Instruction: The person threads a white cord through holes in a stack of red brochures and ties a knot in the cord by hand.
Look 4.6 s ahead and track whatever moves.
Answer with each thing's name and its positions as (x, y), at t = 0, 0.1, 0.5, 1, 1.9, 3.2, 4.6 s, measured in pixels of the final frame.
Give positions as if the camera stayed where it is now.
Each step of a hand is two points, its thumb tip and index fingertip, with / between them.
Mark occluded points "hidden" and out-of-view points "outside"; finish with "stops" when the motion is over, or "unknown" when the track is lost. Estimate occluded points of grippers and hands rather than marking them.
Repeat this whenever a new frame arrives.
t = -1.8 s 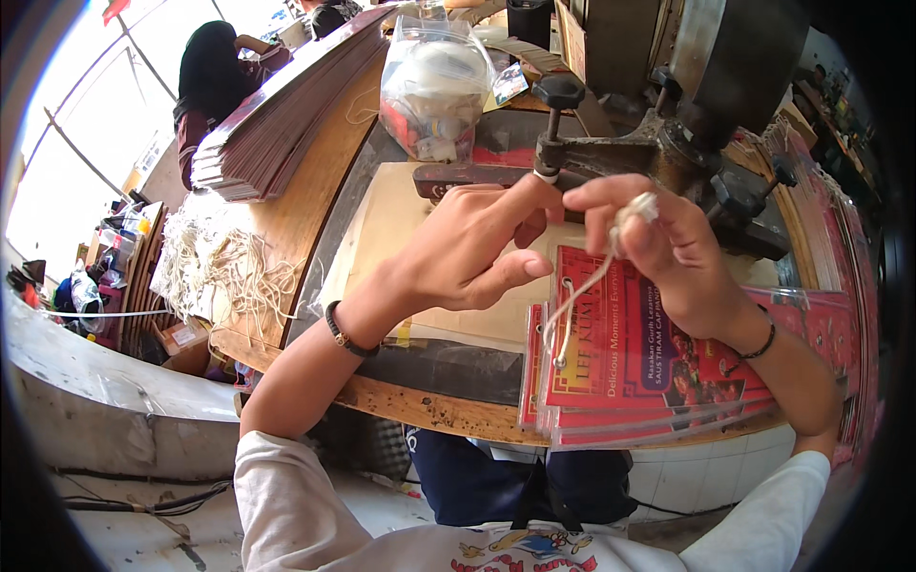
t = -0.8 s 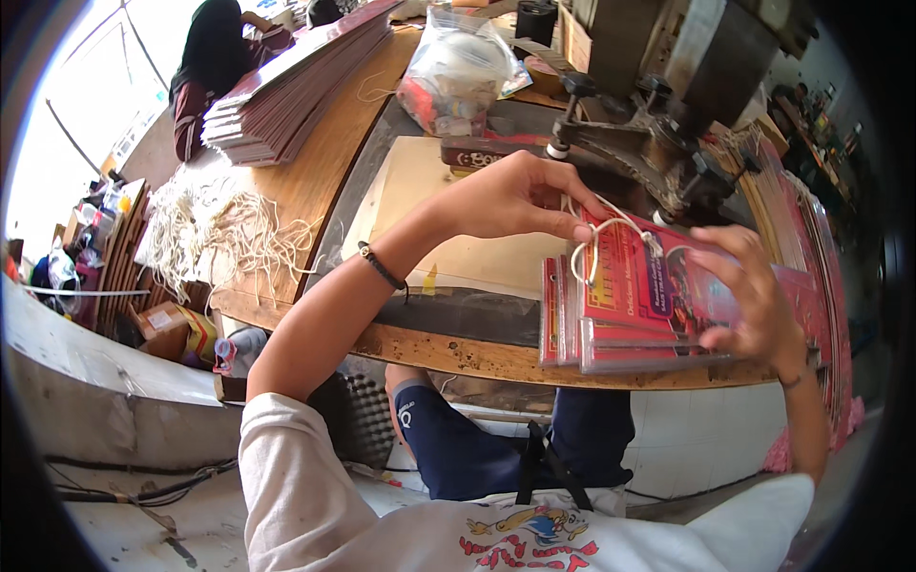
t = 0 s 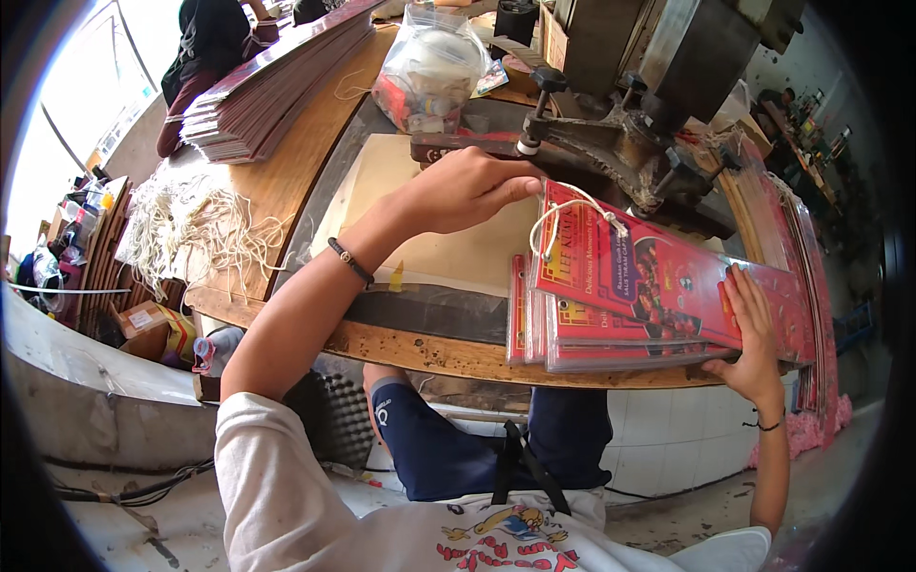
red laminated brochure: (661, 279) (665, 278) (668, 287) (657, 303) (749, 257) (812, 289) hidden
knotted white cord: (570, 206) (570, 206) (571, 209) (541, 218) (659, 145) hidden hidden
left hand: (541, 190)/(530, 191) (538, 196)/(523, 196) (521, 222)/(522, 220) (502, 218)/(514, 211) (523, 244)/(537, 224) (521, 229)/(542, 222) (525, 173)/(526, 158)
right hand: (696, 372)/(731, 277) (697, 375)/(732, 280) (750, 374)/(776, 290) (758, 388)/(779, 307) (836, 380)/(848, 347) (823, 372)/(831, 358) (469, 430)/(441, 390)

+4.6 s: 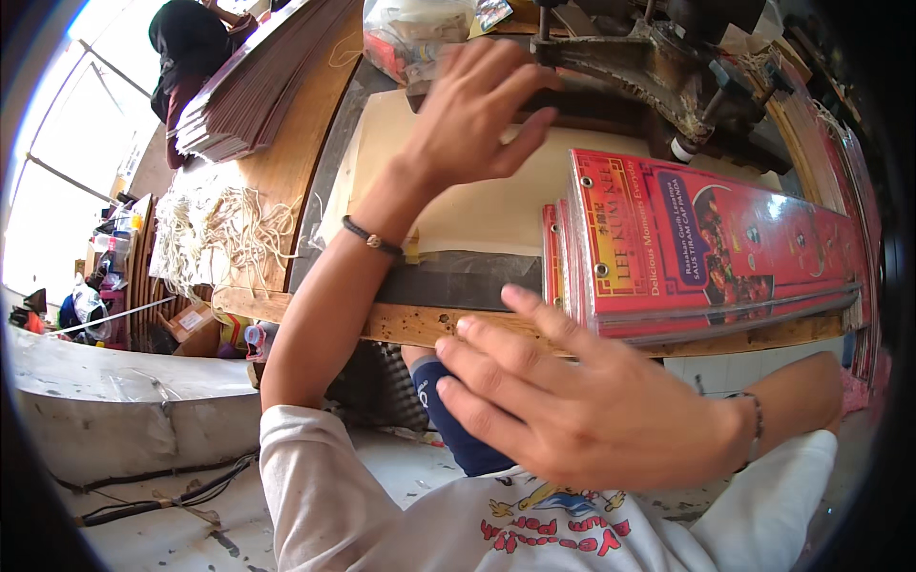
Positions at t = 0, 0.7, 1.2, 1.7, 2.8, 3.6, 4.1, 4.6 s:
white cord: hidden hidden hidden hidden hidden (296, 251) (309, 141) (337, 151)
left hand: (546, 106)/(544, 89) (526, 186)/(532, 167) (510, 163)/(515, 140) (467, 113)/(490, 81) (458, 156)/(501, 134) (293, 209)/(290, 205) (320, 71)/(325, 62) (332, 82)/(342, 79)
right hand: (498, 422)/(464, 378) (413, 261)/(385, 232) (403, 231)/(354, 184) (408, 244)/(426, 223) (416, 240)/(418, 217) (401, 215)/(415, 195) (319, 112)/(332, 99) (320, 79)/(352, 42)

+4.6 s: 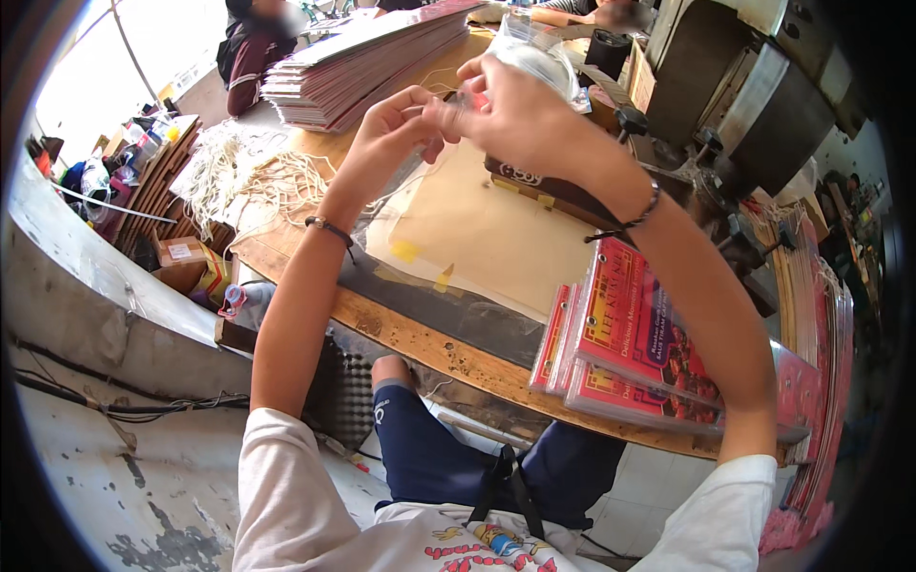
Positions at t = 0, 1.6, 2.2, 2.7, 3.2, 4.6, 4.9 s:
red laminated brochure: (670, 336) (670, 336) (670, 336) (682, 344) (705, 352) (652, 363) (657, 357)
white cord: (415, 172) (476, 130) (877, 227) (828, 261) (797, 332) (645, 270) (657, 271)
left hand: (437, 113)/(445, 114) (465, 162)/(467, 156) (598, 230)/(569, 229) (620, 264)/(573, 256) (624, 270)/(584, 260) (579, 310)/(623, 273) (599, 299)/(636, 253)
right hand: (437, 109)/(465, 87) (529, 80)/(523, 87) (853, 162)/(833, 159) unknown

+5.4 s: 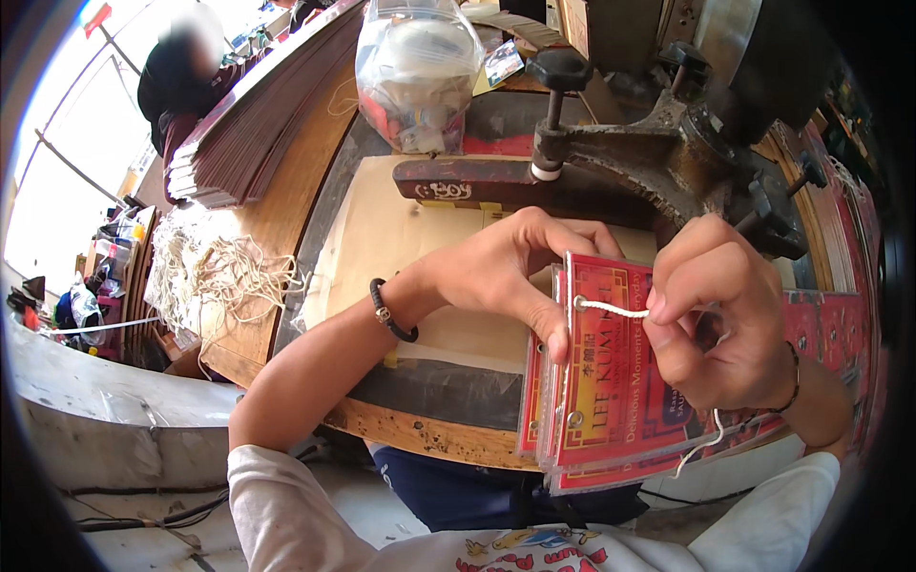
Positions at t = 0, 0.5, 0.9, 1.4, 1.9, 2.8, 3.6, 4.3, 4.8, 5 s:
white cord: (637, 313) (596, 302) (599, 303) (573, 302) (592, 338) (558, 292) (506, 251) (484, 238) (493, 246) (482, 240)
left hand: (556, 370)/(608, 313) (560, 362)/(609, 311) (557, 331)/(582, 321) (417, 89)/(450, 145) (601, 276)/(548, 255) (470, 113)/(426, 134) (358, 78)/(344, 102) (352, 84)/(340, 107) (351, 94)/(341, 112) (346, 98)/(337, 116)
right hand: (650, 317)/(661, 307) (631, 310)/(606, 293) (635, 299)/(597, 282) (636, 316)/(616, 308) (613, 468)/(614, 438) (633, 361)/(626, 364) (673, 314)/(657, 294) (611, 330)/(601, 295) (616, 335)/(615, 322) (614, 355)/(606, 340)

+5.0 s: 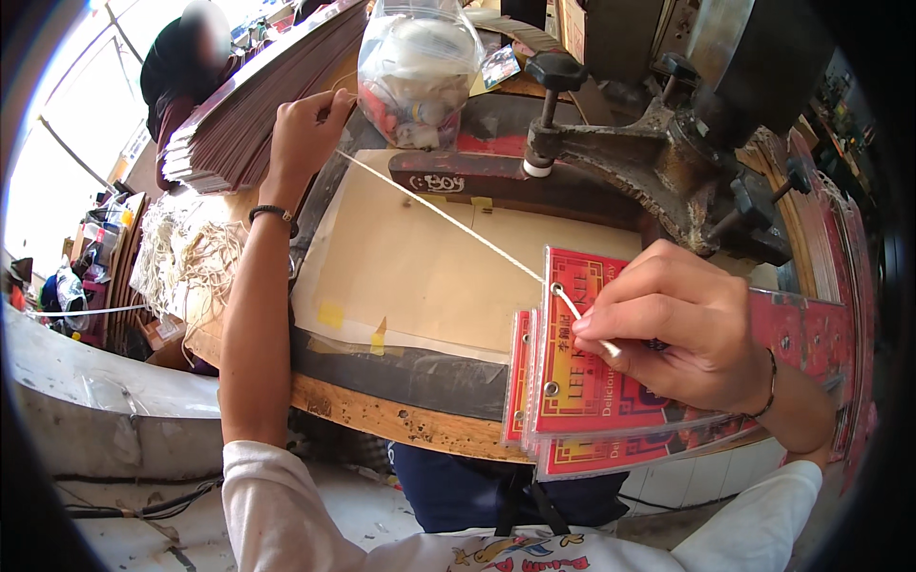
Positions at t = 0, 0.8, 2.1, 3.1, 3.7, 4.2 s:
red laminated brochure: (666, 355) (666, 355) (646, 366) (667, 366) stops
white cord: (472, 233) (472, 250) (571, 326) (599, 316) (598, 317) (598, 325)
left hand: (345, 91)/(334, 108) (362, 102)/(357, 104) (516, 389)/(554, 363) (544, 375)/(507, 260) (535, 387)/(494, 254) (527, 376)/(501, 251)
right hand: (600, 346)/(594, 329) (590, 370)/(562, 374) (588, 417)/(574, 405) (619, 398)/(650, 420) (593, 451)/(618, 445) (590, 457)/(619, 465)

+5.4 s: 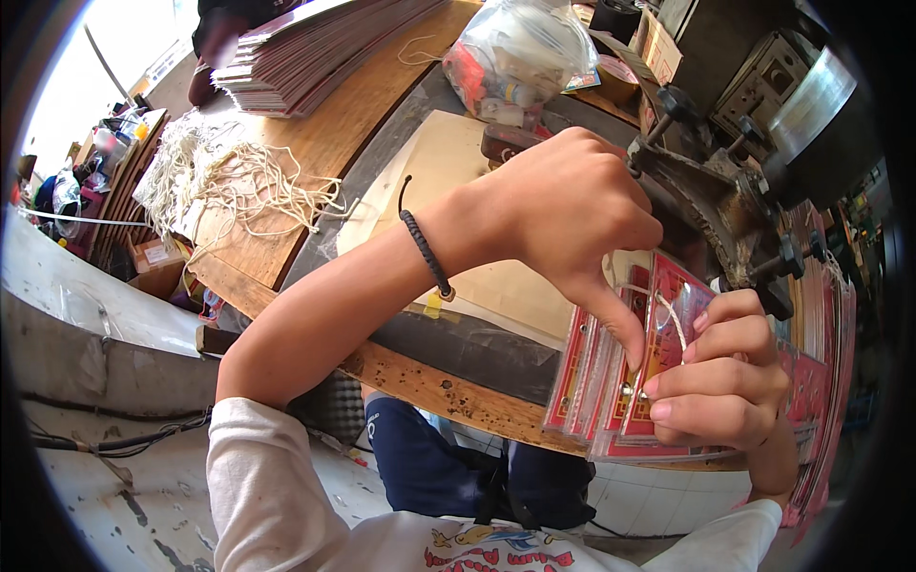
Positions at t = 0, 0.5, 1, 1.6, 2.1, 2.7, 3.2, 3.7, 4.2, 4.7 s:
red laminated brochure: (701, 360) (724, 349) (722, 352) (727, 345) (724, 346) (702, 356) (690, 364) (700, 337) (697, 345) (686, 342)
white cord: (666, 309) (684, 282) (652, 275) (599, 310) (563, 242) (569, 256) (654, 321) (672, 304) (614, 325) (610, 335)
left hand: (614, 355)/(595, 239) (635, 326)/(614, 266) (586, 372)/(612, 339) (579, 316)/(583, 304) (535, 169)/(524, 167) (550, 158)/(524, 151) (618, 269)/(613, 265) (623, 282)/(635, 239) (646, 280)/(641, 227) (647, 286)/(610, 264)
right hand: (648, 419)/(648, 407) (665, 436)/(694, 405) (650, 418)/(676, 391) (646, 398)/(686, 327) (647, 401)/(680, 314) (608, 450)/(641, 285) (622, 454)/(653, 275) (651, 458)/(679, 261) unknown

